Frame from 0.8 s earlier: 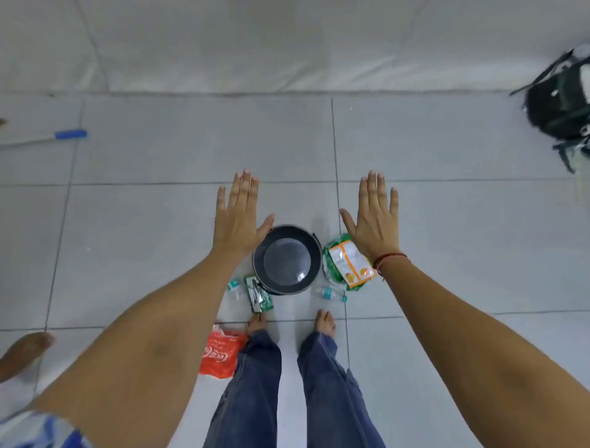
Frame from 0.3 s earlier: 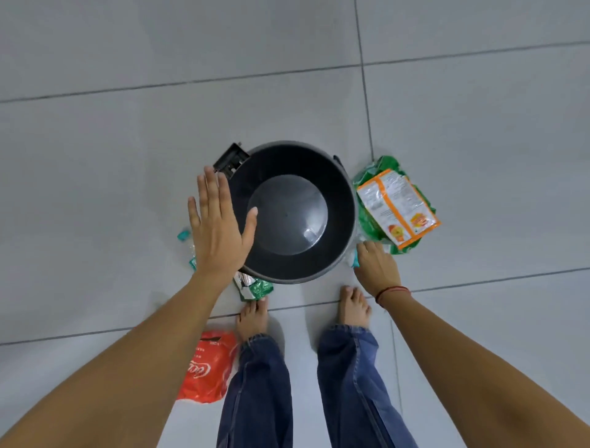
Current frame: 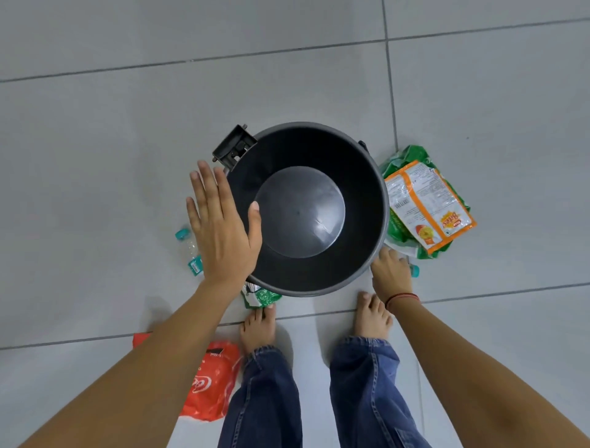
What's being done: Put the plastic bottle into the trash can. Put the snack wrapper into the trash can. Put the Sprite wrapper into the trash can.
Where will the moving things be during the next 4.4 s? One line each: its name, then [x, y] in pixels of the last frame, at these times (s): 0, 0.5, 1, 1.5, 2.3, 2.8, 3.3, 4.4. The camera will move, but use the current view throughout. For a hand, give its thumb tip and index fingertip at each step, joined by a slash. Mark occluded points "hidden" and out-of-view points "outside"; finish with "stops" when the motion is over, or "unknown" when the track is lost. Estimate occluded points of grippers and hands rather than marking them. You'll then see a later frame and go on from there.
clear plastic bottle with teal cap: [398, 265] [337, 312] [287, 190] [287, 190] hidden hidden hidden hidden
orange and white snack wrapper: [427, 207] [427, 207] [427, 207] [415, 177] [293, 210] [300, 212] [300, 212] hidden
green Sprite wrapper: [406, 220] [406, 220] [406, 220] [406, 220] [406, 220] [431, 213] [441, 153] [311, 214]
left hand: [253, 200]/[213, 167] [262, 204]/[226, 168] [262, 203]/[226, 167] [262, 202]/[227, 165] [261, 202]/[227, 167] [261, 201]/[227, 166] [258, 199]/[228, 165] [220, 212]/[186, 185]
right hand: [381, 273]/[377, 252] [315, 314]/[332, 298] [393, 152]/[391, 165] [413, 208]/[409, 194] [285, 203]/[288, 180] [379, 244]/[409, 211] [412, 200]/[413, 189] [283, 203]/[297, 165]

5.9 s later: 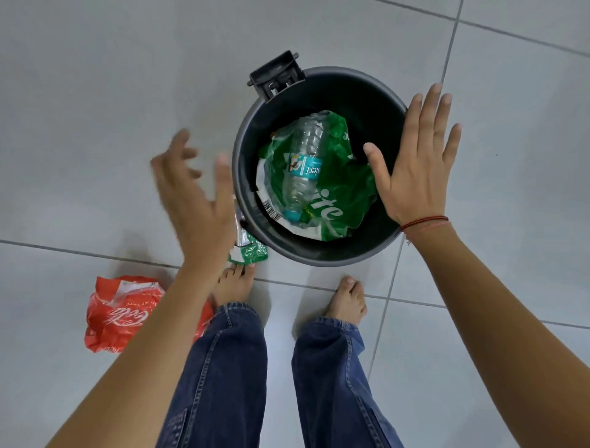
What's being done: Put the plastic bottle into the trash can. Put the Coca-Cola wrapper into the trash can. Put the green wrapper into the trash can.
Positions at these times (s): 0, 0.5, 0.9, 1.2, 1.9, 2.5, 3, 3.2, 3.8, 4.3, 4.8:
red Coca-Cola wrapper: [131, 314] [131, 314] [96, 364] [107, 255] [295, 164] [311, 173] [306, 177] stops
small green and silver wrapper: [247, 242] [247, 242] [247, 242] [247, 242] [247, 242] [247, 242] [247, 242] [238, 229] [175, 175] [297, 173] [300, 178]
left hand: [219, 153]/[183, 130] [250, 285]/[251, 279] [250, 287]/[245, 286] [246, 280]/[245, 267] [353, 187]/[353, 176] [346, 215]/[309, 157] unknown
right hand: [372, 138]/[424, 94] [368, 140]/[425, 95] [370, 140]/[425, 96] [370, 139]/[425, 96] [379, 134]/[421, 95] [375, 135]/[420, 95] [377, 134]/[422, 96] [378, 135]/[426, 95] [380, 135]/[422, 98] [382, 134]/[419, 100] [380, 141]/[421, 105]

